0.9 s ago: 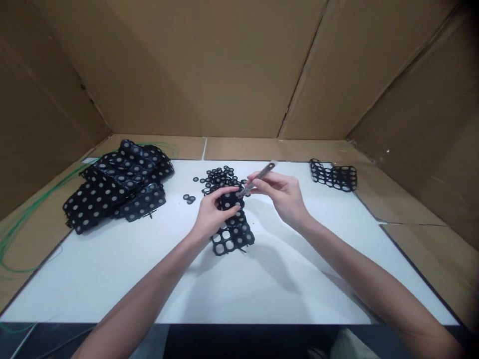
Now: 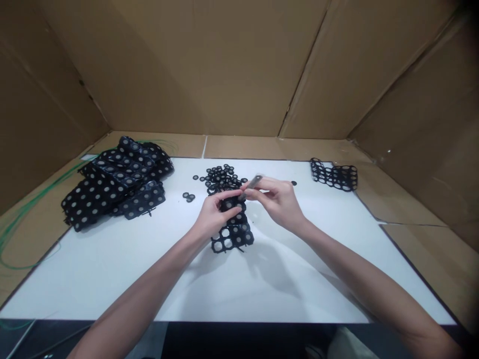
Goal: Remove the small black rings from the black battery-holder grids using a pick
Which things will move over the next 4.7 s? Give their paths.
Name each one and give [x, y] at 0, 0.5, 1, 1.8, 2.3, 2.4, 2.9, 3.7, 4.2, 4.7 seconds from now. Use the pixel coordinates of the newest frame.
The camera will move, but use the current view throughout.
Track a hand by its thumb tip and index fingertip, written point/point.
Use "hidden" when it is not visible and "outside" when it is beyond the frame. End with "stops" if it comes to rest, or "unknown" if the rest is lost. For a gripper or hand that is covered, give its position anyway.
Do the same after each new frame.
metal tweezer-like pick: [250, 185] [282, 164] [260, 185] [276, 168] [256, 180] [256, 180] [251, 187] [279, 168] [256, 190] [268, 174]
left hand: [243, 208]/[244, 192] [239, 203]/[239, 185] [239, 208]/[241, 181] [240, 206]/[238, 190] [240, 207]/[239, 189] [240, 207]/[239, 189] [241, 209]/[242, 191] [238, 206]/[237, 187] [240, 206]/[241, 193] [242, 205]/[240, 188]
right hand: [246, 191]/[238, 192] [278, 165]/[269, 165] [244, 185]/[253, 192] [271, 167]/[261, 164] [254, 182]/[247, 181] [254, 182]/[248, 181] [248, 190]/[242, 192] [272, 169]/[265, 169] [240, 192]/[248, 195] [263, 172]/[253, 171]

